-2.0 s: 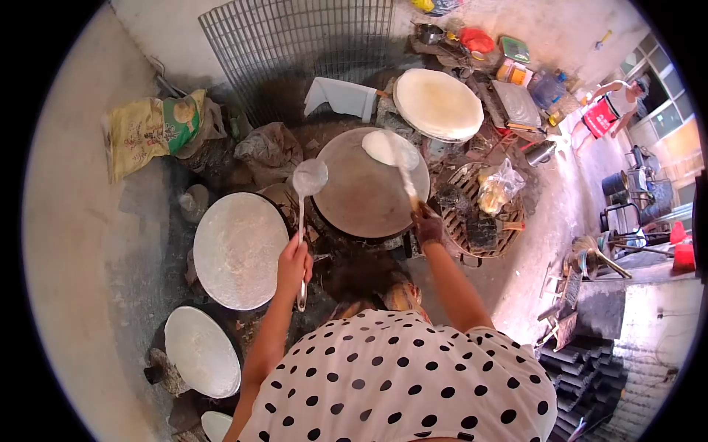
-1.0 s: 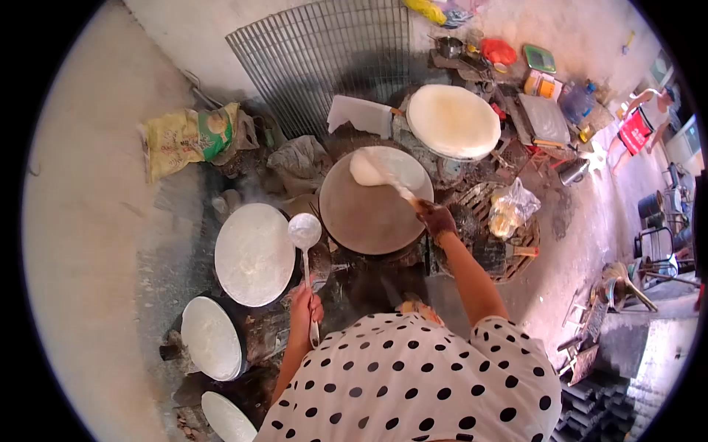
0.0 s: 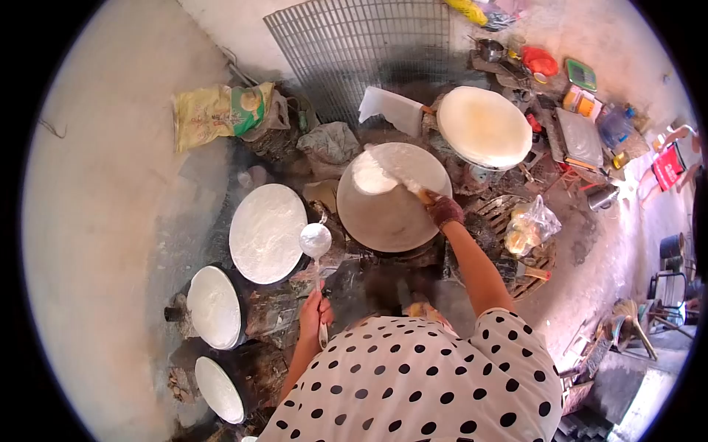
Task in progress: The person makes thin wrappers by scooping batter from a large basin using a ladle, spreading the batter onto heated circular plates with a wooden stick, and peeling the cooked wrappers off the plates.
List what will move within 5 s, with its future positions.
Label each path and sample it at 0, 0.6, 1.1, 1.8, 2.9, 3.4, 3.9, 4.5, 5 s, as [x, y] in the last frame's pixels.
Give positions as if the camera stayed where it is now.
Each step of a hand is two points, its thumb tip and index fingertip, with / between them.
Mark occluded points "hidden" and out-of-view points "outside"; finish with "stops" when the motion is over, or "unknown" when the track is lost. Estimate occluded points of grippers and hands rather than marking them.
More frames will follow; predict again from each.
metal ladle: [317, 272] [316, 273] [316, 281] [324, 317] [290, 344] [296, 336] [335, 317] [349, 313] [362, 310]
flat wooden spreading stick: [406, 181] [388, 202] [396, 182] [396, 191] [362, 251] [383, 257] [406, 247] [449, 222] [439, 215]
left hand: [316, 292]/[323, 283] [316, 292]/[322, 284] [315, 296]/[322, 290] [325, 333]/[330, 326] [289, 362]/[294, 353] [294, 353]/[301, 344] [333, 335]/[340, 326] unknown
right hand: [426, 207]/[430, 195] [427, 217]/[423, 204] [428, 204]/[425, 193] [435, 204]/[427, 195] [368, 274]/[372, 278] [395, 273]/[399, 271] [439, 263]/[438, 260] [470, 247]/[464, 248] [447, 244]/[451, 235]

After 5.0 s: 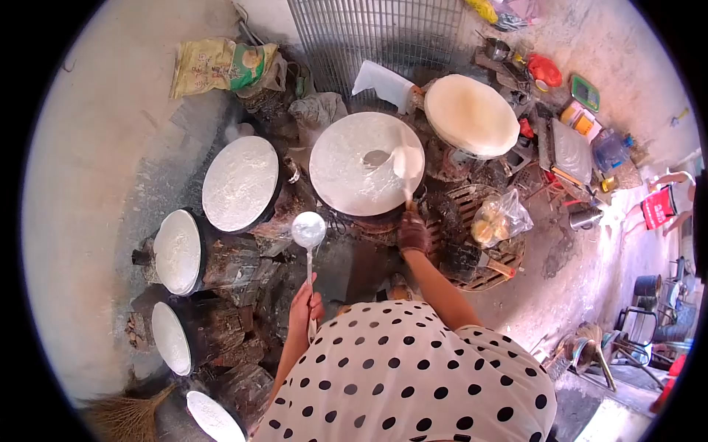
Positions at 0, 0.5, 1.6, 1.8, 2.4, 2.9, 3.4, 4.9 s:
metal ladle: [310, 263] [309, 264] [318, 210] [312, 220] [234, 321] [169, 342] [175, 336] [245, 252]
flat wooden spreading stick: [407, 188] [403, 191] [410, 199] [377, 215] [366, 182] [170, 209] [151, 238] [394, 73]
thin round wrapper: [177, 252] [177, 252] [177, 252] [177, 252] [177, 252] [177, 252] [179, 254] [437, 94]
left hand: [304, 286]/[312, 275] [304, 284]/[312, 274] [318, 229]/[326, 218] [306, 235]/[317, 228] [233, 330]/[239, 323] [178, 357]/[178, 347] [177, 346]/[180, 340] [240, 274]/[248, 261]
right hand: [411, 218]/[416, 210] [406, 217]/[405, 205] [409, 226]/[409, 210] [390, 231]/[389, 219] [359, 205]/[358, 193] [189, 220]/[198, 214] [161, 226]/[164, 218] [453, 88]/[451, 88]

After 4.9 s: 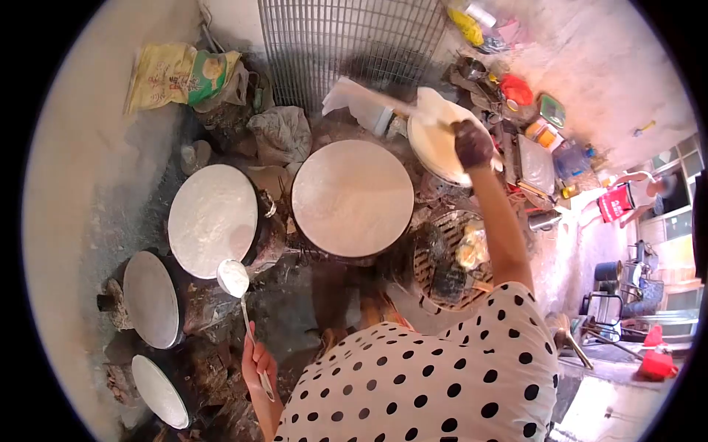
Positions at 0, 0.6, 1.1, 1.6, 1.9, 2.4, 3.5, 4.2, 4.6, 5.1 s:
metal ladle: [246, 315] [270, 372] outside outside outside outside outside [200, 414] [128, 321] [126, 292]
flat wooden spreading stick: [398, 106] [387, 152] outside outside outside outside outside [211, 378] [154, 269] [161, 276]
left hand: [246, 341]/[251, 324] [288, 398]/[283, 380] outside outside outside outside outside [213, 423]/[208, 415] [133, 329]/[136, 322] [132, 304]/[134, 296]
right hand: [461, 130]/[458, 129] [415, 185]/[409, 178] [301, 428]/[295, 425] outside outside outside outside [243, 369]/[222, 370] [189, 273]/[179, 264] [185, 292]/[180, 280]

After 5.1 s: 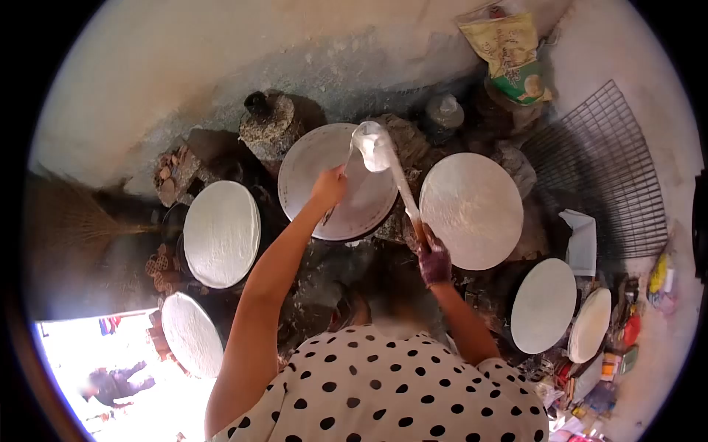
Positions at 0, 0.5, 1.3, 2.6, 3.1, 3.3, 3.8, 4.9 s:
metal ladle: [350, 158] [249, 159] [247, 232] [265, 270] [262, 266] [262, 268] [258, 279] [299, 286]
flat wooden spreading stick: [407, 199] [375, 205] [381, 178] [337, 170] [350, 169] [340, 176] [343, 178] [399, 195]
left hand: [346, 177]/[350, 169] [258, 181]/[251, 168] [245, 257]/[252, 245] [265, 293]/[272, 281] [264, 290]/[270, 278] [265, 291]/[270, 278] [263, 302]/[266, 289] [302, 305]/[307, 297]
right hand: [419, 242]/[422, 227] [367, 233]/[376, 224] [381, 202]/[380, 195] [363, 188]/[363, 178] [374, 181]/[372, 170] [369, 188]/[367, 176] [377, 182]/[368, 171] [433, 198]/[427, 195]

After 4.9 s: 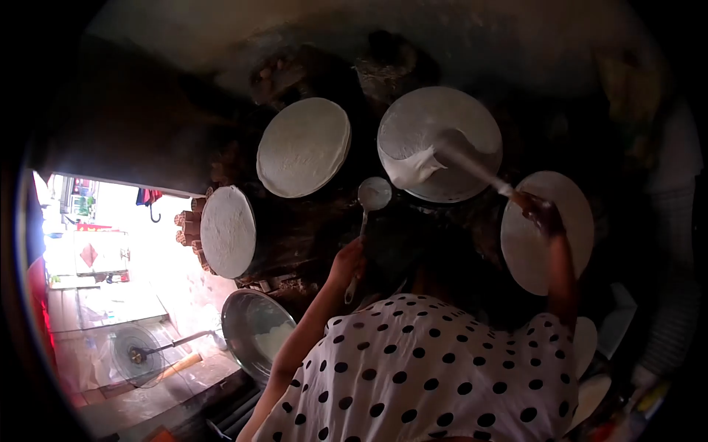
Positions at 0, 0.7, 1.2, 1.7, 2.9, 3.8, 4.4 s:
metal ladle: [364, 225] [300, 274] [306, 271] [329, 254] [348, 246] [398, 177] [371, 203]
flat wooden spreading stick: [496, 183] [386, 191] [400, 206] [459, 198] [472, 182] [477, 194] [437, 196]
left hand: [359, 244]/[366, 239] [295, 295]/[303, 285] [298, 290]/[307, 282] [319, 277]/[329, 269] [335, 270]/[347, 261] [398, 191]/[403, 193] [363, 217]/[374, 209]
right hand: [526, 202]/[521, 197] [386, 209]/[382, 219] [399, 227]/[395, 237] [454, 225]/[452, 233] [463, 204]/[468, 199] [477, 232]/[484, 226] [447, 218]/[448, 207]

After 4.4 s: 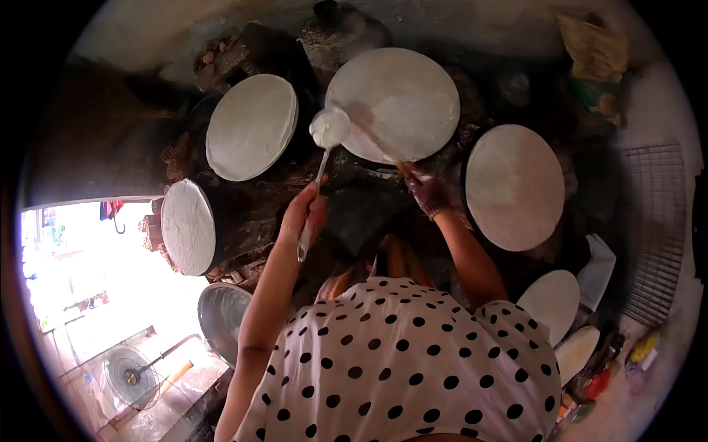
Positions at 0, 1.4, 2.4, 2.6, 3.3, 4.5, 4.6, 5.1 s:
metal ladle: [321, 171] [194, 331] [197, 362] [195, 357] [260, 344] [310, 388] [283, 398] [249, 344]
flat wooden spreading stick: [393, 158] [166, 173] [118, 191] [161, 169] [596, 410] [440, 293] [357, 314] [274, 344]
thin round wrapper: [188, 227] [188, 227] [164, 226] [192, 218] [548, 358] [536, 403] hidden hidden
left hand: [313, 187]/[325, 178] [205, 343]/[206, 334] [208, 370]/[207, 363] [206, 366]/[204, 358] [261, 356]/[270, 349] [309, 396]/[313, 389] [294, 405]/[293, 396] [254, 349]/[257, 347]
right hand: [406, 179]/[406, 168] [186, 173]/[194, 167] [137, 183]/[140, 181] [186, 179]/[195, 169] [545, 416]/[556, 413] [454, 329]/[452, 324] [399, 342]/[398, 341] [275, 347]/[274, 340]

